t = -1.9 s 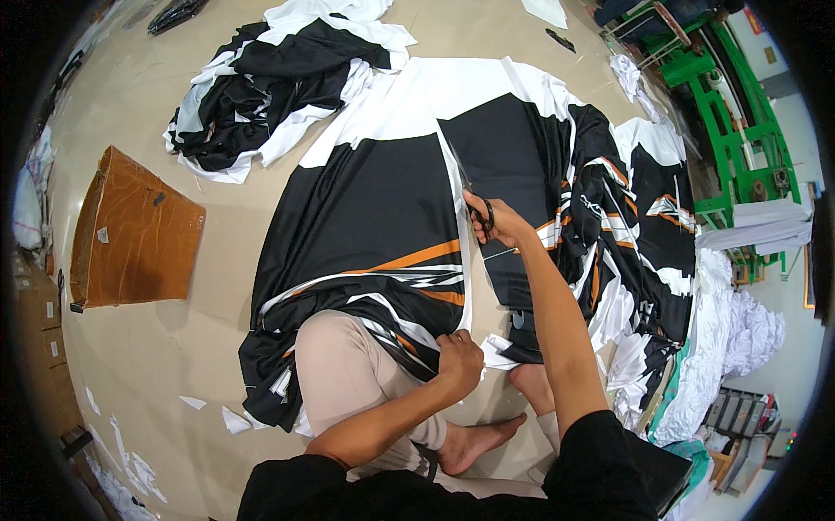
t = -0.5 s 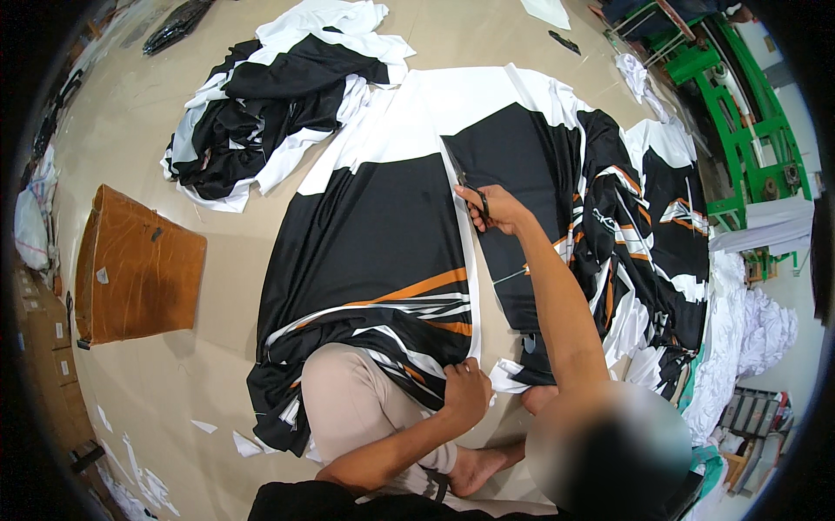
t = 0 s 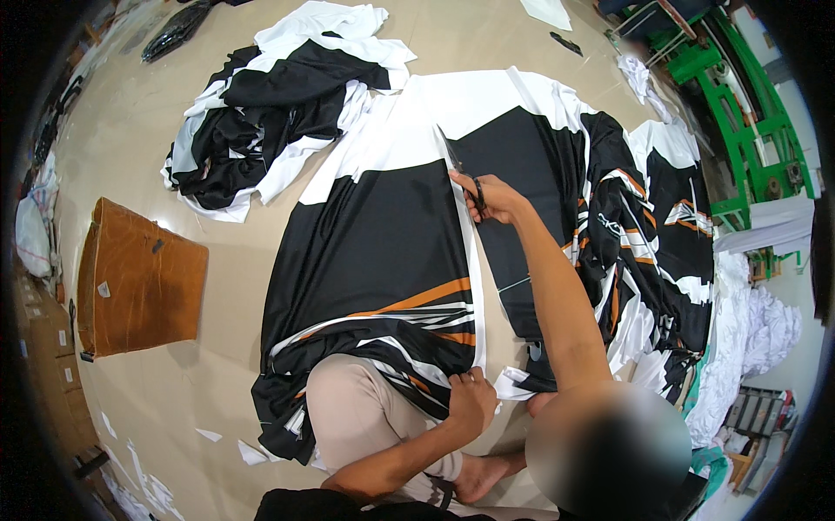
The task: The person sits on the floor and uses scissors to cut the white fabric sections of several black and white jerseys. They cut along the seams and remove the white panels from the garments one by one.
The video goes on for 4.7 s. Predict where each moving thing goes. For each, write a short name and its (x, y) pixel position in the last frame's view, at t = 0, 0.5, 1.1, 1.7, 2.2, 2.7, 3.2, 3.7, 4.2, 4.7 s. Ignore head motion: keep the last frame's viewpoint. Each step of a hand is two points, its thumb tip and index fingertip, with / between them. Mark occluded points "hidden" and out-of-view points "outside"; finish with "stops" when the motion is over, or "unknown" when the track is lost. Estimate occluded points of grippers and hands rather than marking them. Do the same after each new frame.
black-handled scissors: (463, 176) (454, 152) (444, 134) (450, 132) (507, 280) (594, 385) (634, 403) (575, 436) (497, 419) (488, 451)
smaller black and white jersey panel: (376, 267) (379, 261) (375, 275) (365, 291) (353, 282) (321, 197) (258, 74) stops
large black and white printed jersey sheet: (603, 227) (603, 227) (603, 227) (603, 227) (603, 227) (603, 227) (603, 227) (599, 229) (523, 220) (535, 224)
left hand: (495, 399)/(476, 387) (495, 365)/(482, 331) (485, 382)/(465, 359) (480, 406)/(455, 398) (455, 374)/(432, 351) (335, 128)/(328, 112) (435, 197)/(430, 146) (387, 249)/(394, 239) (327, 265)/(330, 222) (381, 241)/(397, 194)
right hand: (453, 173)/(469, 196) (443, 153)/(456, 179) (437, 127)/(447, 157) (437, 125)/(450, 148) (506, 282)/(509, 307) (586, 392)/(581, 406) (618, 411)/(616, 415) (549, 458)/(559, 449) (483, 443)/(505, 434) (490, 475)/(501, 463)

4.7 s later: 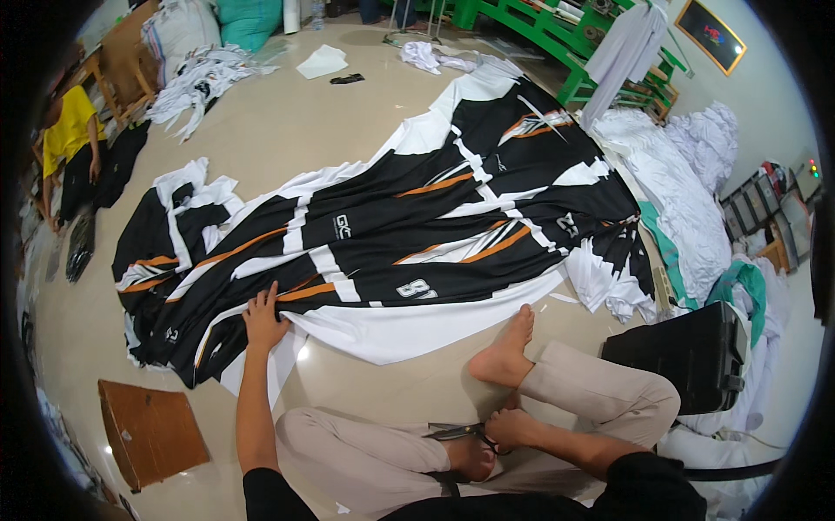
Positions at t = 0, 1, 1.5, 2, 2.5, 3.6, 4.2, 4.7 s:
large black and white printed jersey sheet: (404, 234) (376, 286) (363, 313) (373, 349) (347, 245) (369, 199) (369, 208) (370, 215)
left hand: (285, 323)/(274, 285) (276, 271)/(268, 253) (262, 283)/(240, 270) (268, 396)/(268, 379) (255, 187)/(228, 166) (303, 381)/(258, 345) (287, 386)/(268, 363) (370, 368)/(357, 358)
right hand: (495, 448)/(500, 433) (368, 320)/(368, 316) (394, 243)/(396, 216) (453, 323)/(437, 303) (376, 156)/(380, 125) (479, 324)/(480, 295) (463, 362)/(476, 344) (495, 443)/(489, 427)

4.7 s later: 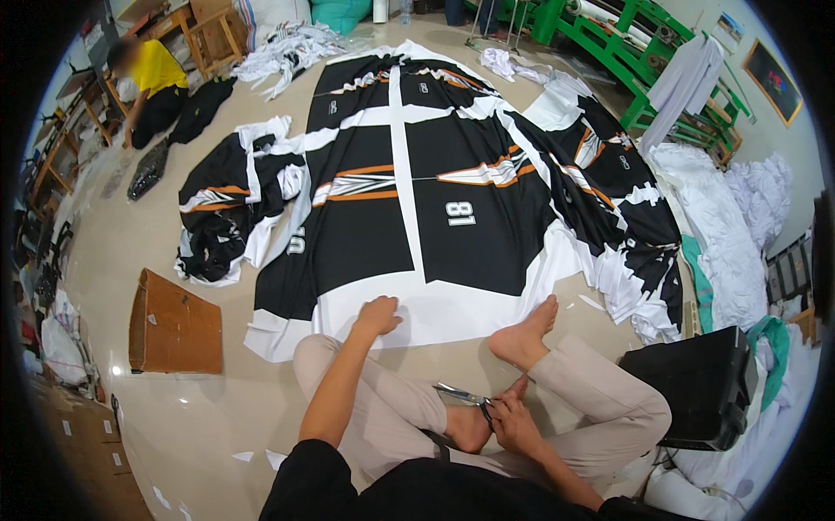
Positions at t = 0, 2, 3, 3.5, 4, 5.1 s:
black-handled scissors: (479, 401) (433, 335) (427, 301) (424, 281) (422, 270) (416, 231)
large black and white printed jersey sheet: (431, 195) (422, 214) (415, 211) (414, 208) (414, 204) (408, 199)
left hand: (400, 325)/(391, 314) (416, 338)/(417, 339) (414, 344)/(418, 340) (417, 349)/(418, 340) (414, 351)/(419, 343) (415, 352)/(421, 348)
right hand: (495, 421)/(494, 403) (433, 347)/(437, 361) (427, 307)/(436, 327) (424, 286)/(432, 309) (419, 275)/(430, 294) (415, 234)/(426, 254)

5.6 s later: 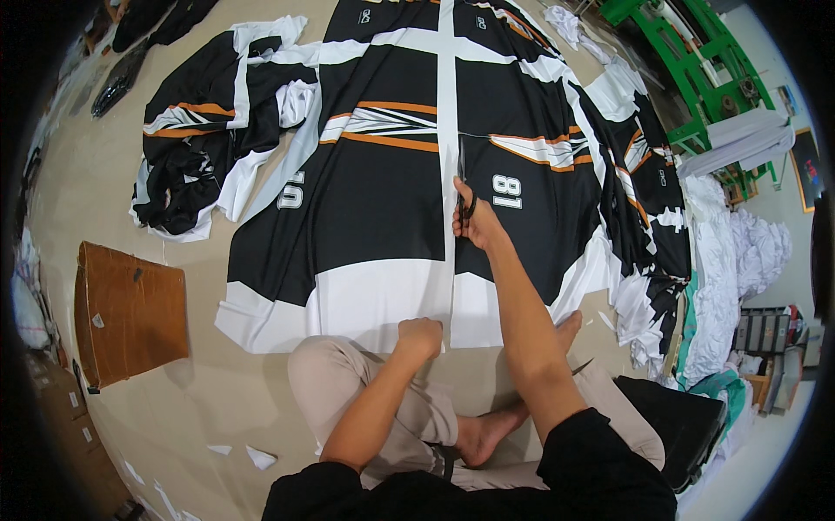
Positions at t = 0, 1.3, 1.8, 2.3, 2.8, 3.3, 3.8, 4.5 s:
black-handled scissors: (462, 180) (461, 139) (461, 125) (462, 110) (462, 108) (461, 103) (461, 91) (459, 80)
left hand: (423, 349)/(431, 338) (430, 351)/(432, 346) (429, 355)/(429, 353) (428, 357)/(428, 357) (430, 360)/(427, 359) stops
right hand: (455, 182)/(460, 210) (452, 139)/(460, 162) (451, 122)/(460, 143) (457, 107)/(460, 134) (455, 99)/(457, 125) (450, 99)/(457, 120) (453, 89)/(457, 111) (453, 75)/(458, 100)

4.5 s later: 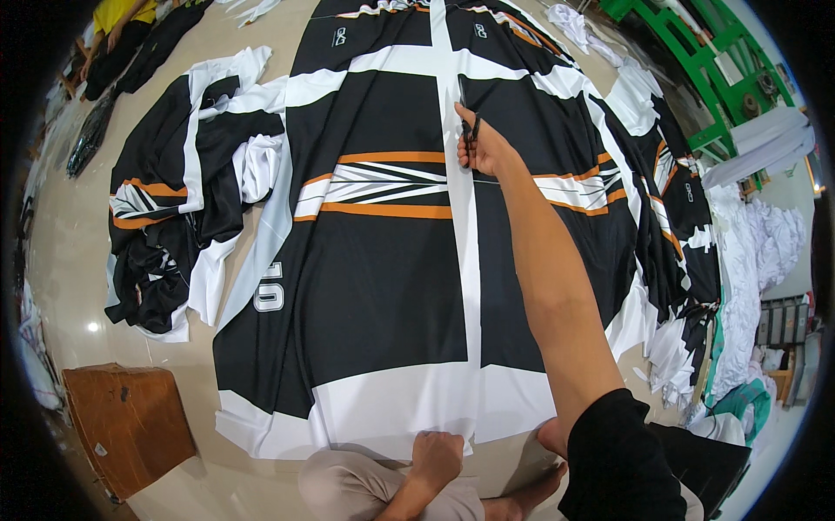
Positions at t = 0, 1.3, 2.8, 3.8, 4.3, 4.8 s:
black-handled scissors: (466, 111) (461, 94) (595, 261) (598, 307) (604, 340) (576, 349)
large black and white printed jersey sheet: (457, 198) (461, 205) (467, 246) (486, 242) (481, 257) (493, 296)
left hand: (457, 451)/(453, 452) (457, 457)/(455, 457) (303, 307)/(283, 282) (254, 252)/(222, 240) (267, 301)/(231, 279) (468, 411)/(457, 386)
right hand: (457, 105)/(466, 137) (453, 89)/(461, 115) (583, 292)/(605, 272) (585, 333)/(613, 310) (590, 364)/(610, 345) (562, 381)/(589, 367)

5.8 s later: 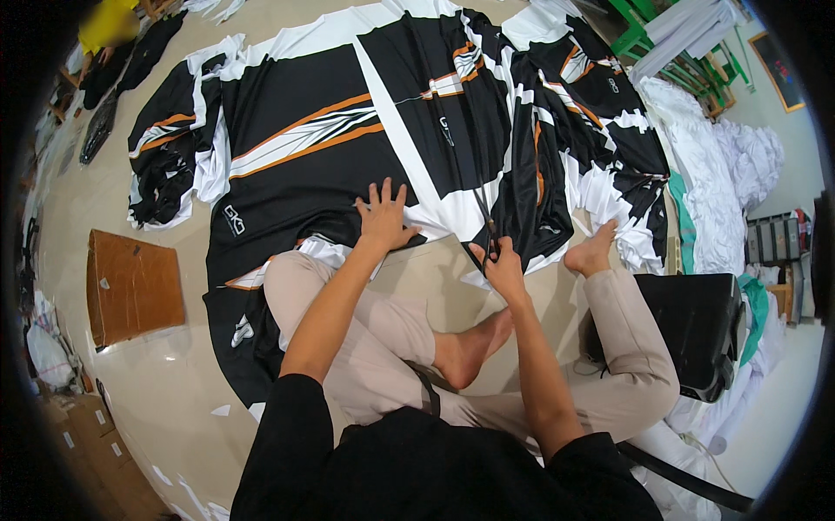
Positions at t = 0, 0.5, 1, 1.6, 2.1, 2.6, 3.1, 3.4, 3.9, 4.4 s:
black-handled scissors: (489, 225) (476, 286) (484, 280) (470, 266) (468, 266) (455, 249) (455, 242) (454, 237) (447, 221) (447, 217)
large black and white printed jersey sheet: (404, 150) (416, 166) (414, 168) hidden hidden hidden hidden (410, 164) stops
left hand: (417, 235)/(401, 192) (427, 254)/(416, 197) (427, 261)/(407, 200) unknown
right hand: (474, 247)/(498, 247) (480, 296)/(489, 315) (486, 291)/(498, 310) (465, 285)/(481, 295) (465, 279)/(478, 294) (450, 258)/(461, 278) (449, 252)/(464, 272) (446, 248)/(461, 264) (440, 231)/(455, 251) (439, 225)/(455, 246)

